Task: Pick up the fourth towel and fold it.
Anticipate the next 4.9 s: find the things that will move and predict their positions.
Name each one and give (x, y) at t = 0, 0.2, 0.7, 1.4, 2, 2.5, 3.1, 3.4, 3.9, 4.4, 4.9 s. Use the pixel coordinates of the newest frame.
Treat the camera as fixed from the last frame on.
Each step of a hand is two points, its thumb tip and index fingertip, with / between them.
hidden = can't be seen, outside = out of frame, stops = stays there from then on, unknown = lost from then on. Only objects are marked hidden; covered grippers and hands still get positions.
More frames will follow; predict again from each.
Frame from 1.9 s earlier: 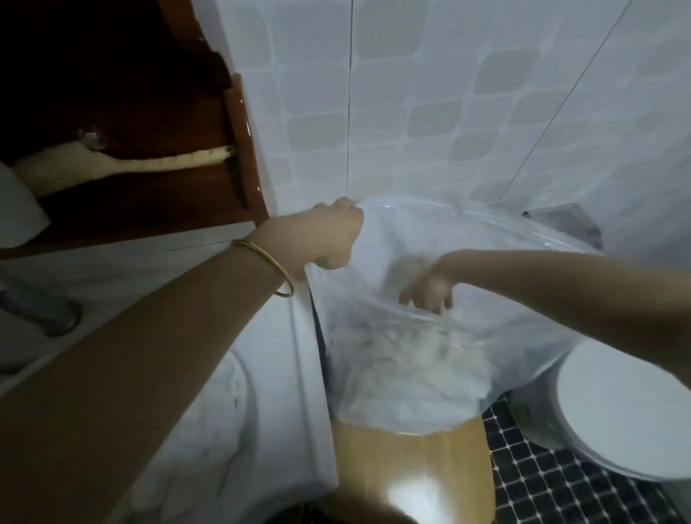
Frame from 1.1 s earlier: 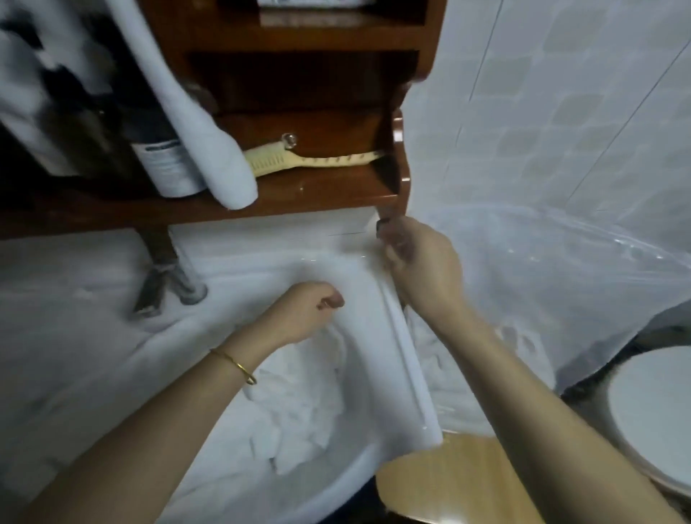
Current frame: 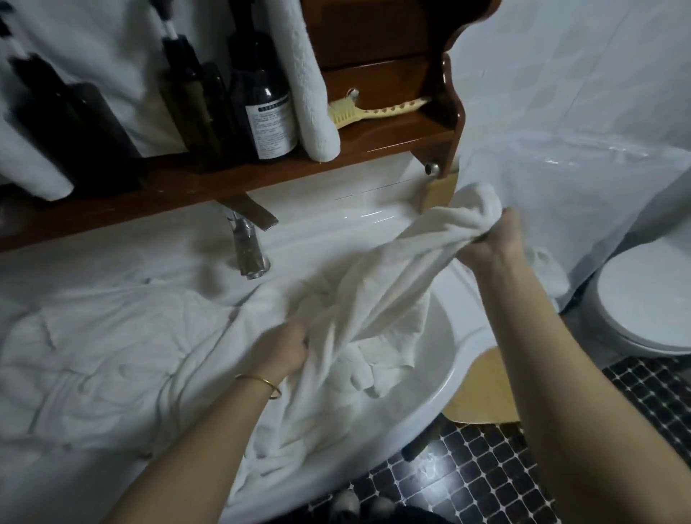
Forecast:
white bath towel: (351, 319) (351, 337) (363, 312) (399, 320) (373, 344) (391, 335) (390, 332) (400, 315) (393, 337) (390, 331) (400, 326)
left hand: (310, 335)/(301, 330) (331, 278)/(323, 277) (428, 114)/(435, 138) (384, 300)/(381, 301) (357, 231)/(358, 243) (352, 278)/(355, 246) (386, 223)/(393, 221) (311, 243)/(321, 235) (357, 246)/(364, 250) (314, 269)/(317, 272) (336, 292)/(339, 276)
right hand: (481, 212)/(474, 210) (486, 245)/(487, 240) (407, 264)/(408, 233) (462, 221)/(448, 222) (381, 278)/(380, 278) (430, 231)/(429, 249) (402, 244)/(405, 246) (538, 238)/(532, 230) (439, 230)/(439, 239) (505, 249)/(521, 225) (382, 386)/(386, 375)

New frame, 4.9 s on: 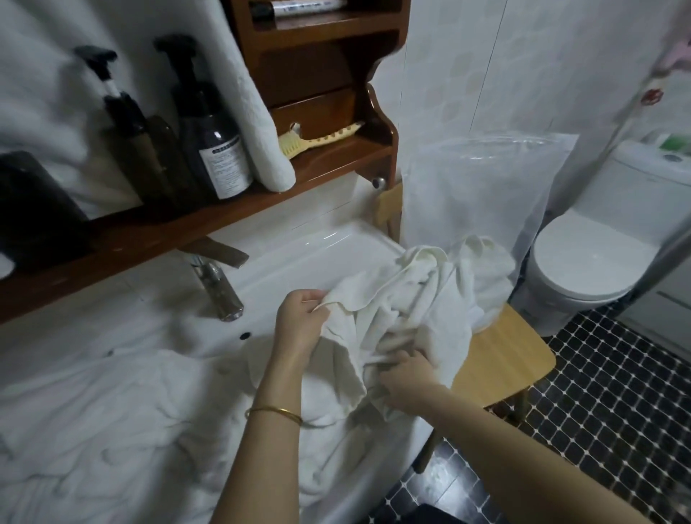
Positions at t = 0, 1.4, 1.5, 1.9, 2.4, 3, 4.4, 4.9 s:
white bath towel: (383, 335) (371, 345) (372, 344) (363, 326) (373, 257) (375, 186) (408, 242) (410, 225)
left hand: (323, 311)/(323, 294) (362, 296)/(359, 276) (353, 285)/(353, 274) (341, 230)/(357, 223) (400, 1)/(418, 27) outside outside outside
right hand: (385, 395)/(386, 384) (389, 273)/(371, 271) (389, 271)/(373, 271) (381, 256)/(370, 241) (389, 136)/(392, 145) (441, 127)/(443, 153) (465, 160)/(498, 178) (553, 188)/(565, 203)

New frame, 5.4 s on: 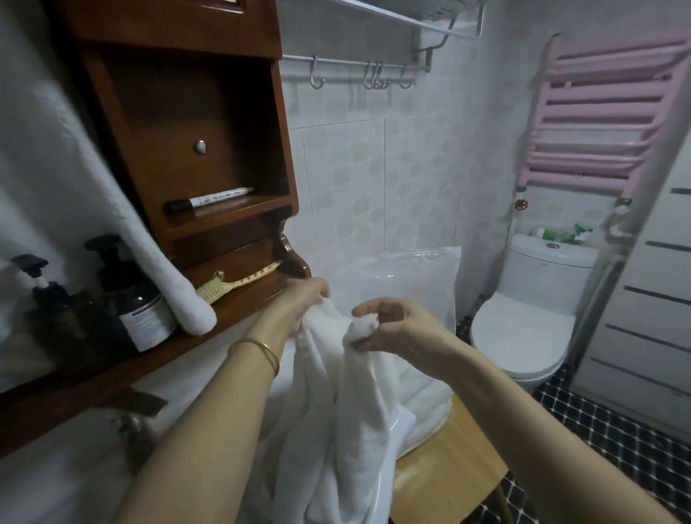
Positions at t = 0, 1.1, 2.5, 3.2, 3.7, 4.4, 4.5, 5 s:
white bath towel: (329, 411) (312, 443) (331, 316) (616, 267) outside outside outside outside
left hand: (328, 293)/(321, 298) (320, 342)/(332, 315) (311, 168)/(333, 157) (516, 45)/(545, 3) (668, 183)/(690, 185) (684, 234)/outside (670, 231)/outside (616, 224)/(624, 218)
right hand: (363, 341)/(355, 322) (314, 333)/(327, 335) (429, 269)/(442, 283) outside outside outside outside outside

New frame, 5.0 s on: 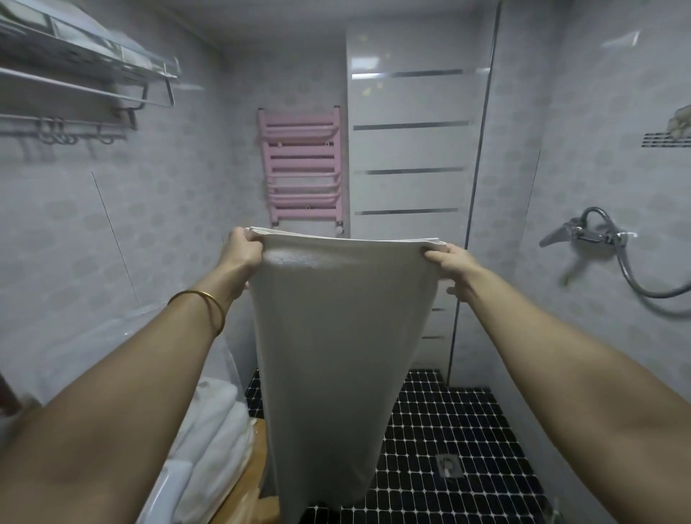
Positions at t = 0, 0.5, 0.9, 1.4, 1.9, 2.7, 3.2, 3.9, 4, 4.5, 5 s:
white bath towel: (335, 357) (349, 393) (348, 394) (310, 376) (302, 381) (319, 421) (320, 438) (346, 414) (350, 409) (345, 412) (338, 403)
left hand: (252, 245)/(263, 240) (257, 256)/(261, 267) (304, 261)/(313, 261) (254, 255)/(260, 260) (239, 263)/(247, 266) (234, 275)/(232, 286) (228, 329)/(229, 332) (254, 336)/(267, 351) (254, 357)/(272, 353) (270, 352)/(270, 336) (265, 322)/(266, 319)
right hand: (424, 252)/(422, 249) (430, 272)/(421, 283) (419, 321)/(418, 332) (400, 352)/(391, 339) (381, 368)/(368, 336) (373, 367)/(364, 344) (380, 372)/(383, 360) (370, 327)/(361, 326) (373, 323)/(364, 321) (394, 327)/(390, 323) (404, 332)/(427, 332)

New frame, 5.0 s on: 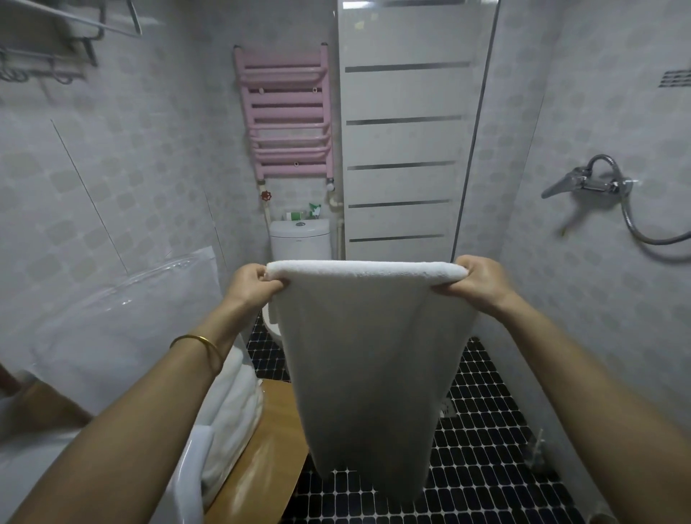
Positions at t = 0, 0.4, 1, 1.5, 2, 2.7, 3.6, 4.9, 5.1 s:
white bath towel: (369, 362) (367, 352) (363, 382) (399, 358) (392, 389) (388, 401) (349, 387) (404, 378) (400, 378)
left hand: (284, 284)/(284, 281) (270, 230)/(288, 246) (256, 256)/(257, 275) (300, 337)/(310, 329) (297, 309)/(269, 316) (320, 381)/(315, 344) (305, 284)/(291, 270) (331, 353)/(346, 357) (329, 315)/(344, 330)
right hand: (433, 288)/(458, 286) (454, 247)/(451, 250) (431, 293)/(420, 298) (446, 258)/(437, 266) (457, 278)/(462, 282) (458, 320)/(449, 312) (444, 367)/(450, 359) (474, 259)/(466, 271) (483, 284)/(482, 293)

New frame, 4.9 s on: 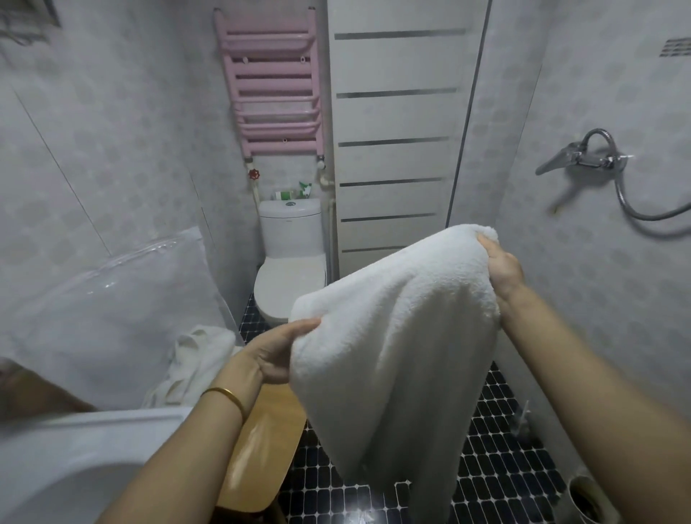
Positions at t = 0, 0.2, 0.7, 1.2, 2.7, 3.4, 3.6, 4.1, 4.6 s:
white bath towel: (399, 357) (396, 356) (375, 358) (366, 349) (85, 333) (121, 497) (132, 498) (146, 511) (134, 510)
left hand: (326, 332)/(341, 337) (323, 294)/(339, 309) (356, 249)/(367, 264) (309, 260)/(323, 275) outside outside outside outside outside
right hand: (471, 236)/(463, 248) (479, 261)/(478, 271) (467, 317)/(445, 331) (448, 327)/(442, 311) (179, 281)/(180, 256) (217, 445)/(229, 444) (239, 445)/(250, 451) (239, 451)/(254, 438) (207, 506)/(174, 475)

